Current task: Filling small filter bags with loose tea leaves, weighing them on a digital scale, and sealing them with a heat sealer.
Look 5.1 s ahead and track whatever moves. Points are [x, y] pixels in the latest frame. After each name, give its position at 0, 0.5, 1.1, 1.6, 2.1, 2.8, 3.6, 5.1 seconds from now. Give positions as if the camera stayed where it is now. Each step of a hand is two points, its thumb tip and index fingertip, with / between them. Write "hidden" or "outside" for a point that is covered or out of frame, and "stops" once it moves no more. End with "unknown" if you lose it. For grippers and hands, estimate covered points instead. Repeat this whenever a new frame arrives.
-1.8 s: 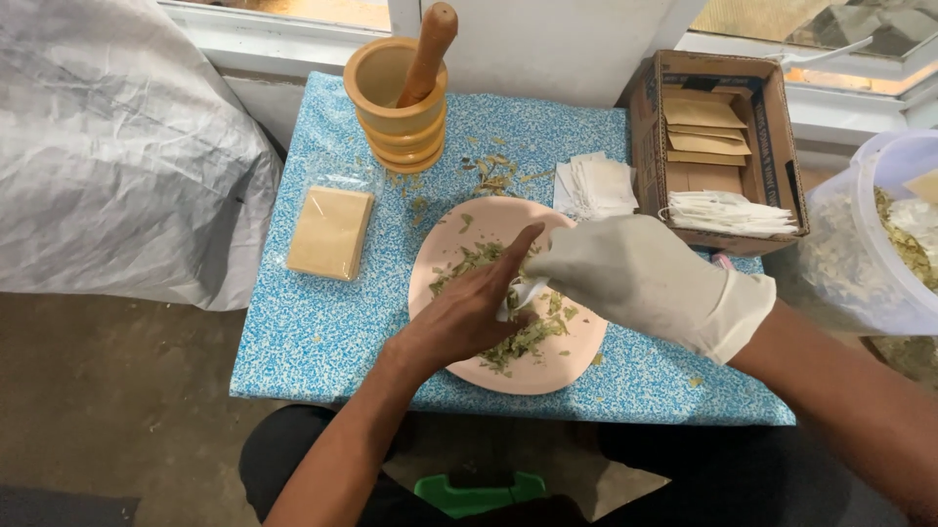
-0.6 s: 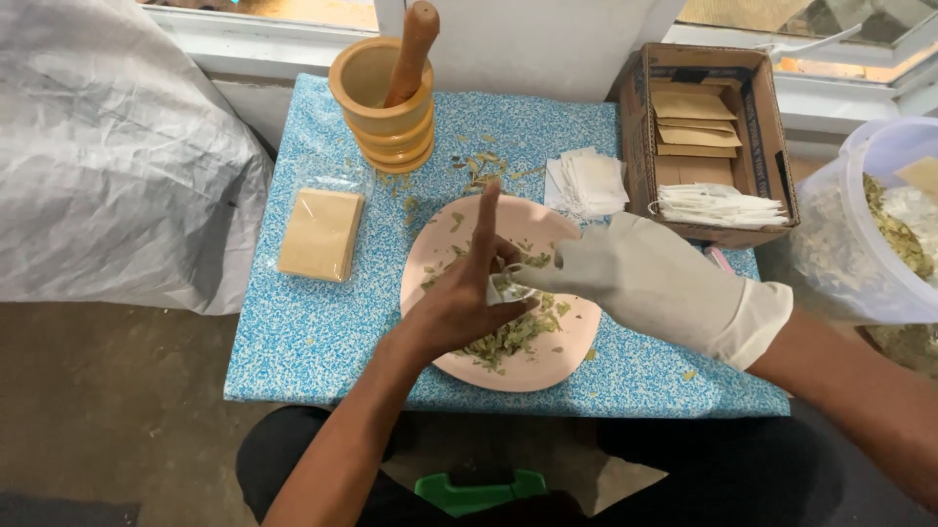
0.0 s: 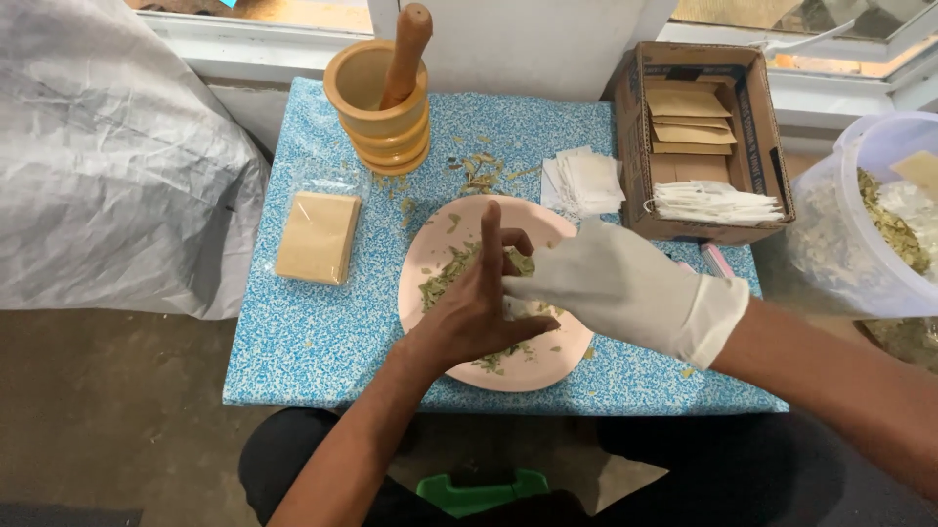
white filter tea bag: [511, 305] [498, 293] [522, 271] [511, 276] [494, 279] [463, 262] [502, 296] [439, 250]
white plastic spoon: [525, 284] [527, 287] [571, 266] [559, 269] [572, 253] [549, 304] [583, 273] [565, 230]
left hand: [551, 318]/[490, 209] [544, 349]/[519, 198] [523, 296]/[531, 238] [514, 294]/[531, 237] [512, 309]/[508, 259] [484, 290]/[491, 227] [517, 325]/[510, 276] [454, 275]/[453, 230]
right hand: [554, 256]/[531, 292] [572, 276]/[520, 293] [604, 260]/[559, 261] [586, 274]/[552, 244] [617, 262]/[586, 232] [573, 299]/[569, 299] [614, 270]/[590, 259] [596, 221]/[598, 233]

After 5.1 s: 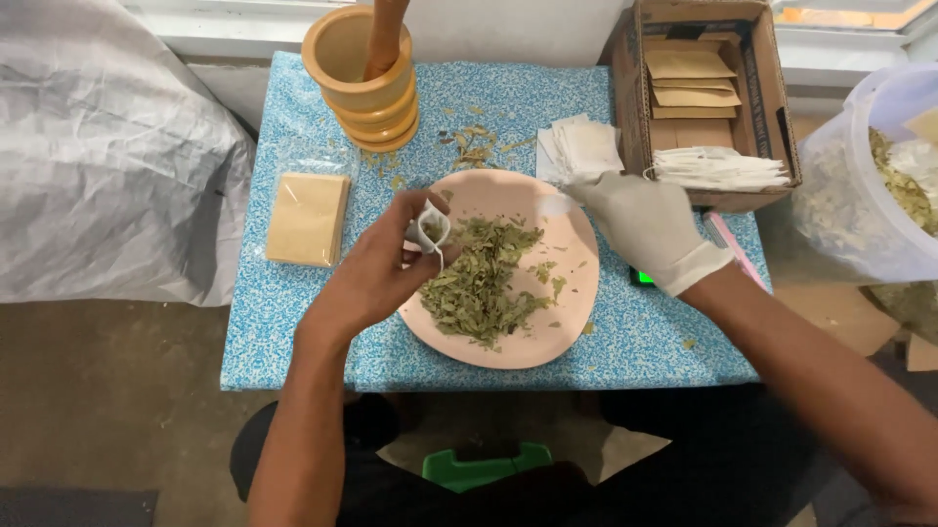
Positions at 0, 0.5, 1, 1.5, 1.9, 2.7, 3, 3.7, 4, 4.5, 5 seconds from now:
white filter tea bag: [429, 230] [452, 249] [479, 261] [498, 263] [490, 257] [487, 240] [500, 238] [521, 228] [542, 222] [500, 214] [473, 222]
white plastic spoon: [561, 205] [559, 230] [575, 224] [546, 236] [525, 226] [538, 281] [540, 281] [549, 280] [549, 280] [549, 280] [539, 279]
left hand: [446, 255]/[443, 208] [464, 276]/[461, 229] [492, 287]/[489, 242] [515, 287]/[505, 256] [521, 277]/[504, 241] [514, 253]/[504, 219] [518, 255]/[500, 216] [531, 260]/[510, 203] [510, 224]/[526, 201] [473, 211]/[480, 197] [441, 223]/[450, 209]
right hand: [593, 194]/[596, 207] [581, 230]/[567, 222] [606, 221]/[585, 216] [576, 225]/[582, 231] [618, 223]/[574, 221] [553, 281]/[550, 261] [536, 283]/[542, 237] [540, 243]/[551, 189] [570, 223]/[577, 178] [566, 218]/[567, 195] [559, 276]/[564, 263]

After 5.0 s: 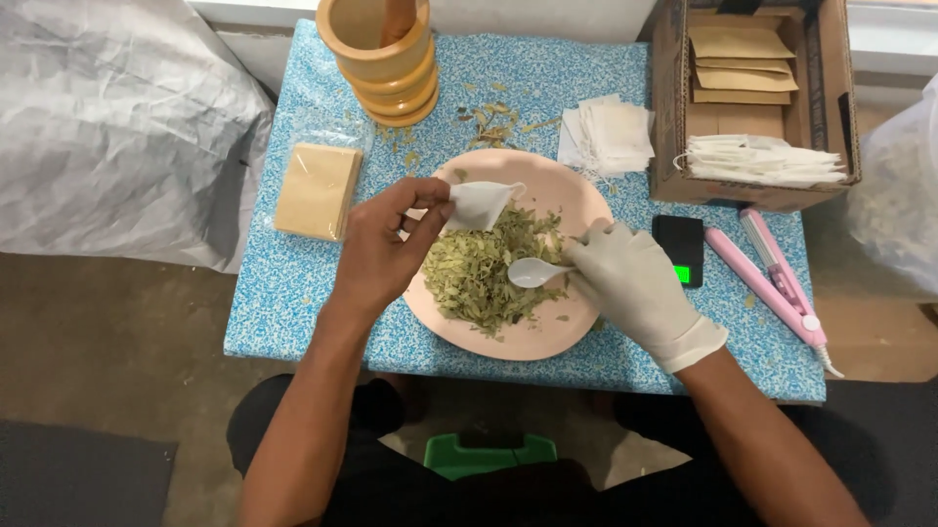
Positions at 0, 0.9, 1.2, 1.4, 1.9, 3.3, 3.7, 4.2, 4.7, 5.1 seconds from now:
white filter tea bag: [476, 205] [533, 244] [527, 243] [517, 240] [498, 238] [502, 252] [514, 257] [496, 269] [487, 269] [480, 261]
white plastic spoon: [548, 271] [551, 275] [551, 275] [551, 275] [548, 274] [575, 245] [592, 247] [561, 245] [537, 236] [584, 235]
left hand: [443, 204]/[453, 190] [543, 268]/[542, 192] [537, 260]/[542, 195] [524, 252]/[530, 193] [508, 257]/[507, 197] [502, 268]/[483, 258] [508, 283]/[492, 272] [511, 290]/[516, 234] [506, 295]/[515, 196] [518, 276]/[501, 179]
right hand: [571, 269]/[577, 256] [540, 253]/[546, 245] [535, 255]/[535, 249] [561, 243]/[541, 236] [581, 267]/[578, 267] [598, 250]/[598, 242] [633, 255]/[605, 229] [593, 230]/[648, 253] [623, 246]/[583, 231] [638, 227]/[621, 236]

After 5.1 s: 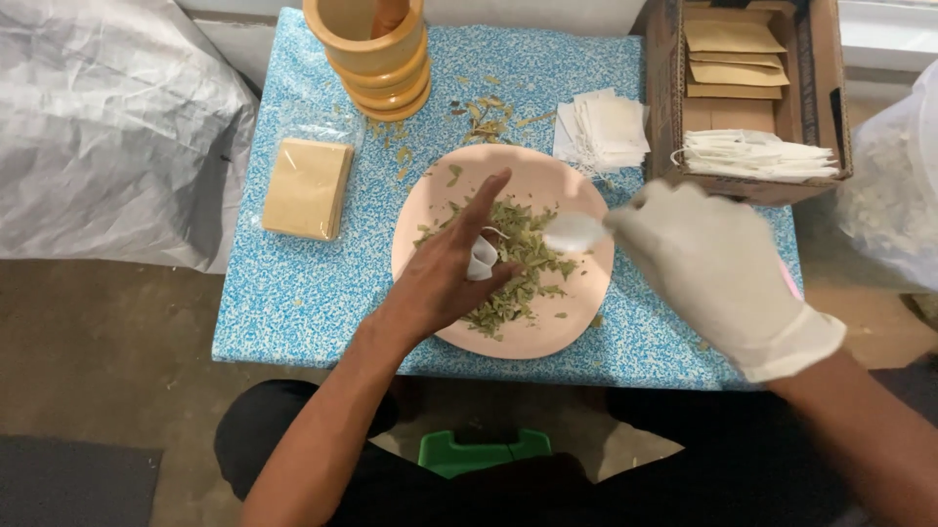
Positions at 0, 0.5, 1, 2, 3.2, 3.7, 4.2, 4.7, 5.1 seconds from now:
white filter tea bag: [481, 259] [488, 256] [497, 263] [511, 244] [477, 258] [499, 261] stops
white plastic spoon: [585, 231] [535, 281] [540, 280] [540, 280] [581, 243] [548, 233] [533, 239] [542, 245] [545, 234]
left hand: [519, 274]/[502, 175] [525, 268]/[479, 167] [529, 270]/[479, 166] [523, 262]/[527, 208] [487, 282]/[479, 220] [501, 287]/[491, 222] [503, 281]/[489, 222] [507, 277]/[499, 215] [505, 279]/[497, 210]
right hand: [640, 223]/[623, 232] [547, 282]/[556, 280] [530, 288]/[508, 260] [532, 254]/[520, 232] [607, 245]/[602, 229] [600, 222]/[589, 221] [633, 209]/[589, 228] [581, 254]/[573, 236] [591, 239]/[581, 222]

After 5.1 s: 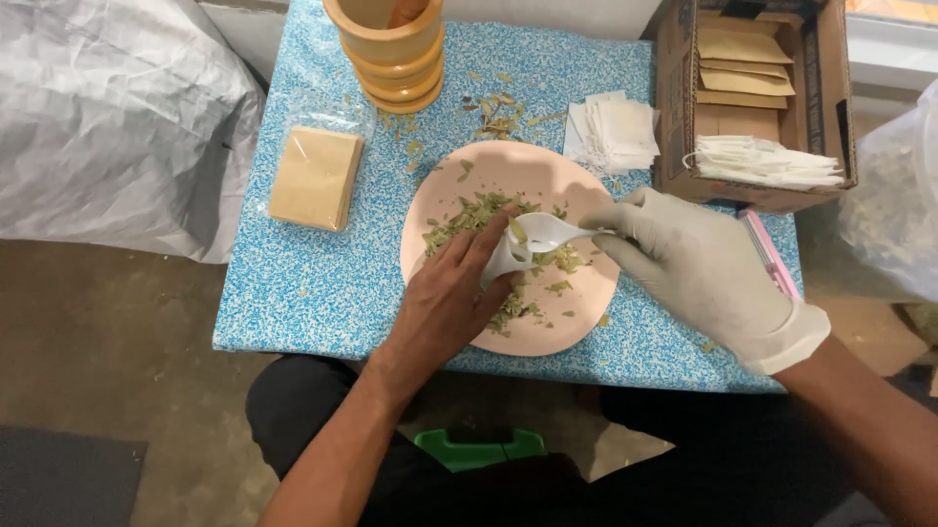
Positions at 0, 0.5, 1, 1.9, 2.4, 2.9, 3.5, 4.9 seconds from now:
white filter tea bag: [506, 256] [492, 233] [528, 255] [533, 235] [524, 219] [531, 213] [707, 212] [707, 219]
white plastic spoon: [561, 231] [552, 267] [552, 281] stops
left hand: [514, 276]/[510, 207] [506, 259]/[465, 179] [466, 237]/[459, 193] [502, 258]/[513, 221] [498, 245]/[505, 222] [497, 241]/[503, 206] [449, 240]/[440, 185] [469, 253]/[480, 217]
right hand: [603, 239]/[593, 222] [574, 272]/[576, 266] [563, 247]/[572, 236] [559, 234]/[562, 226] [555, 233]/[554, 215] [562, 216]/[554, 196] [723, 234]/[738, 235] [719, 230]/[734, 204]

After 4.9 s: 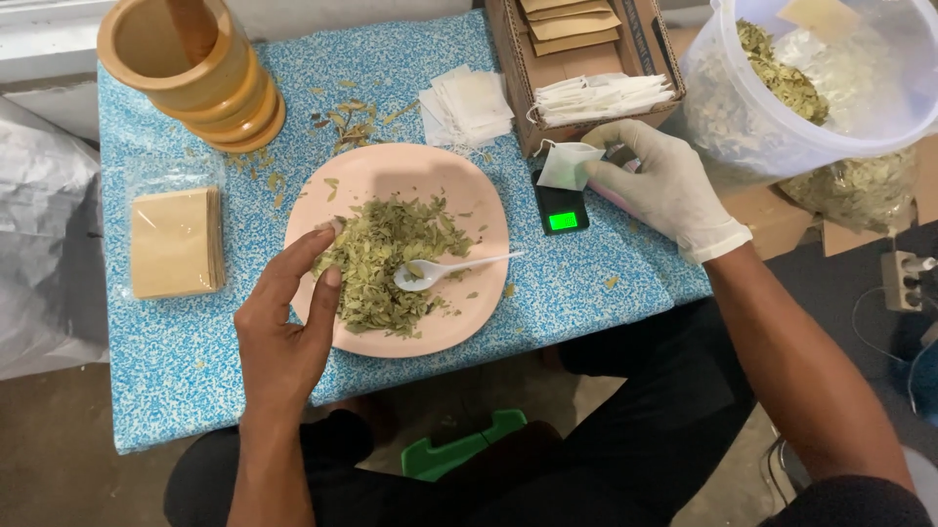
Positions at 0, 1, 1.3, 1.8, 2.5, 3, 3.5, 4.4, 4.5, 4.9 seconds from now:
white filter tea bag: [566, 165] [567, 167] [566, 166] [567, 167] [468, 253] [368, 271] [371, 270] [396, 281] stops
pink heat sealer: [587, 213] [587, 213] [587, 213] [587, 213] [587, 213] [587, 213] [624, 197] [461, 270] [439, 267] [401, 262]
left hand: [330, 273]/[327, 235] [337, 276]/[336, 241] [339, 276]/[336, 242] [340, 276]/[337, 242] [424, 303]/[417, 252] [359, 276]/[396, 269] [349, 271]/[384, 248] [350, 269]/[407, 244] stops
right hand: [579, 172]/[587, 143] [575, 172]/[584, 142] [575, 173]/[583, 141] [577, 174]/[583, 143] [486, 245]/[479, 228] [529, 197]/[531, 158] [620, 218]/[652, 184] [498, 290]/[466, 248] [480, 291]/[451, 247] [449, 291]/[428, 253]

